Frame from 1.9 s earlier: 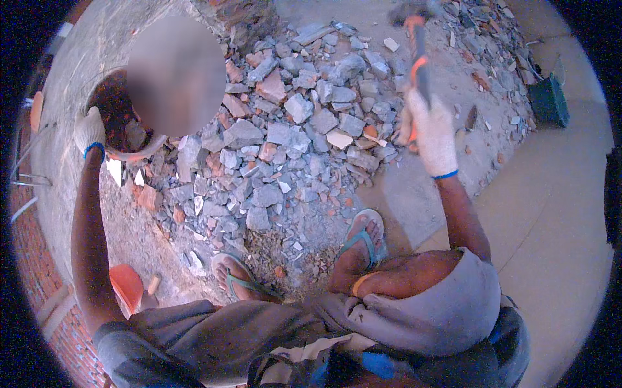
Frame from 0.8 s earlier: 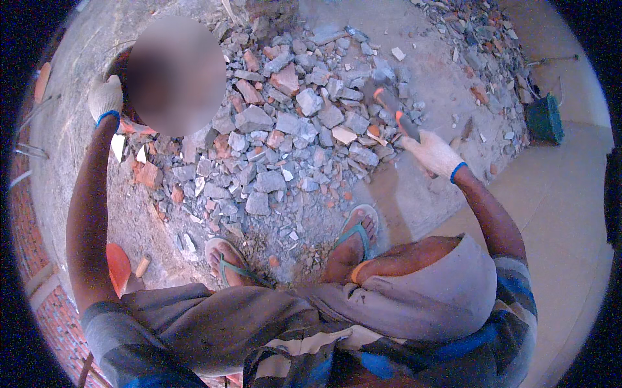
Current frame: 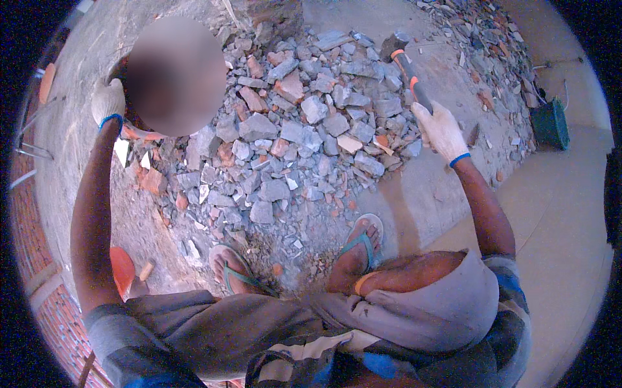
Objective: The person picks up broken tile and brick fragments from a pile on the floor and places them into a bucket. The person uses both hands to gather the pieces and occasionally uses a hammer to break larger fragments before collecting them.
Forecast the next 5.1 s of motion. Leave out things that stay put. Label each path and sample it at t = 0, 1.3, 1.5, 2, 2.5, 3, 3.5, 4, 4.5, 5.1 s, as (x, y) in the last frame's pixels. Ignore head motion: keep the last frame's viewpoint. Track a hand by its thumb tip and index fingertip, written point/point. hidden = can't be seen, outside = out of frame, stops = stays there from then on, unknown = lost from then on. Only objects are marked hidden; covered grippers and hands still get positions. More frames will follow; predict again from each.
hammer with orange and black handle: (411, 78) (408, 92) (402, 66) (386, 67) (404, 77) (396, 63) (408, 76) (397, 104) (397, 104) (403, 97)
long gray concrete chunk: (333, 41) (333, 41) (333, 41) (333, 41) (333, 41) (333, 41) (333, 41) (355, 45) (289, 120) (289, 120)
right hand: (415, 106)/(419, 119) (405, 107)/(401, 118) (394, 84)/(396, 99) (381, 85)/(393, 100) (399, 107)/(402, 115) (383, 79)/(389, 99) (392, 79)/(395, 65) (358, 45)/(362, 34) (366, 79)/(378, 64) (407, 100)/(405, 102)

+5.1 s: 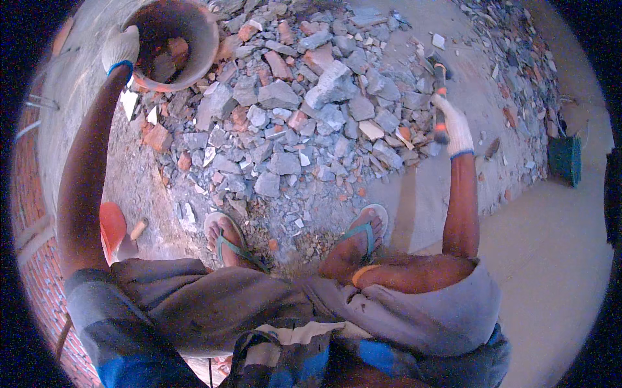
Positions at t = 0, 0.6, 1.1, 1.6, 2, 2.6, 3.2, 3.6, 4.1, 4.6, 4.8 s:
hammer with orange and black handle: (440, 95) (479, 41) (388, 104) (552, 100) (381, 106) (466, 69) (363, 109) (358, 118) (374, 110) (452, 113) (473, 135)
right hand: (437, 99)/(433, 99) (447, 64)/(464, 53) (397, 135)/(406, 116) (485, 86)/(503, 77) (389, 134)/(397, 131) (420, 76)/(437, 71) (361, 132)/(371, 134) (347, 138)/(353, 144) (344, 137)/(349, 141) (428, 135)/(425, 137) (460, 145)/(455, 148)

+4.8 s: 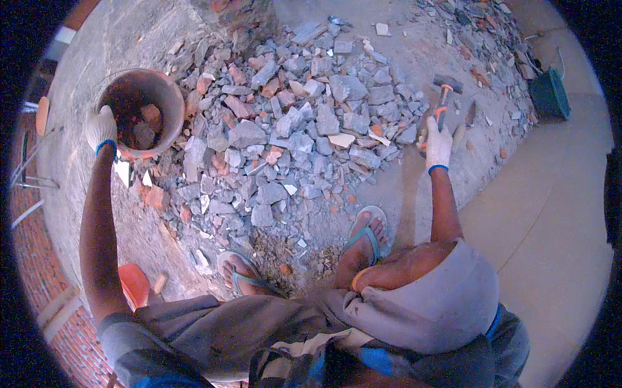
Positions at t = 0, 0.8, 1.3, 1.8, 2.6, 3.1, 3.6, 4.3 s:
round reddish bucket: (140, 113) (138, 115) (141, 115) (134, 117) (137, 114) (140, 115) (140, 122) (152, 138)
hammer with orange and black handle: (441, 108) (405, 45) (350, 58) (455, 95) (459, 107) stops
broad flat gray concrete chunk: (347, 87) (347, 87) (347, 87) (347, 87) (347, 87) (356, 74) (401, 111) (312, 77)
left hand: (104, 107)/(97, 110) (103, 109)/(97, 110) (103, 111)/(98, 111) (98, 107)/(93, 112) (102, 105)/(97, 107) (103, 108)/(97, 109) (101, 121)/(105, 113) (121, 113)/(128, 101)
right hand: (434, 123)/(431, 127) (398, 67)/(405, 70) (350, 72)/(355, 83) (451, 100)/(455, 106) (423, 105)/(433, 97) (358, 79)/(367, 68) (393, 107)/(396, 97) (417, 84)/(429, 80)

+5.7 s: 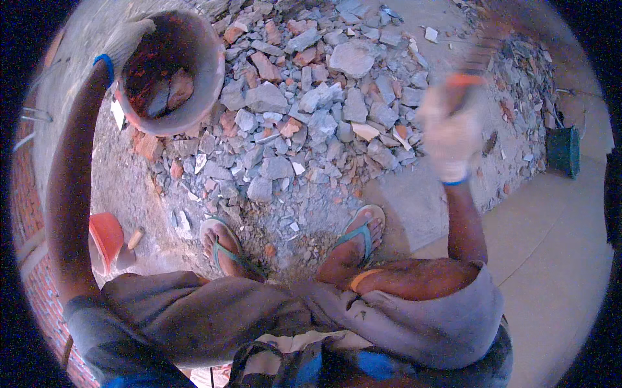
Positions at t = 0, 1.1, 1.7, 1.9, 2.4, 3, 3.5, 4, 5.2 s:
hammer with orange and black handle: (466, 78) (490, 132) (421, 110) (459, 113) (475, 132) (470, 132) stops
trowel with wooden handle: (485, 149) (485, 149) (485, 149) (485, 149) (485, 149) (496, 145) (438, 79) (389, 89) (325, 79)
right hand: (431, 92)/(446, 83) (469, 131)/(459, 135) (419, 130)/(422, 135) (448, 128)/(445, 134) (448, 131)/(459, 130) (477, 145)/(480, 149) (440, 79)/(438, 80) (406, 83)/(400, 92) (310, 109)/(302, 116)

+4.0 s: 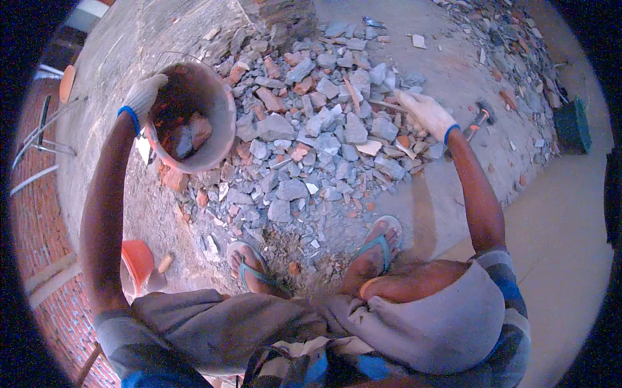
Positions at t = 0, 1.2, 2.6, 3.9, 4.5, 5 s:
trowel with wooden handle: (384, 103) (315, 105) (471, 127) (235, 94) (457, 104) (374, 82)
right hand: (399, 94)/(398, 103) (311, 132)/(307, 140) (466, 132)/(462, 136) (271, 122)/(276, 96) (452, 113)/(454, 114) (381, 85)/(380, 85)

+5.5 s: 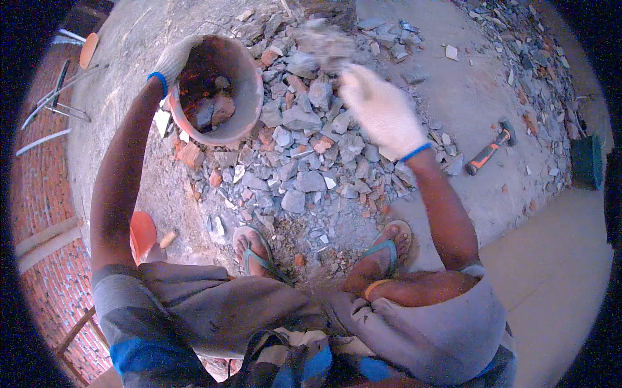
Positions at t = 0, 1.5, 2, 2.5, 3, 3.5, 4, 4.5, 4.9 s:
trowel with wooden handle: (332, 58) (419, 50) (421, 30) (388, 22) (421, 87) (449, 54) (438, 82) (449, 123) (433, 118)
small white tile fragment: (451, 52) (451, 52) (451, 52) (451, 52) (451, 52) (431, 45) (387, 77) stops
right hand: (347, 86)/(350, 74) (437, 74)/(428, 59) (438, 56)/(440, 47) (410, 41)/(405, 31) (451, 106)/(442, 89) (463, 82)/(460, 65) (463, 121)/(464, 99) (456, 143)/(462, 134) (440, 139)/(444, 128)

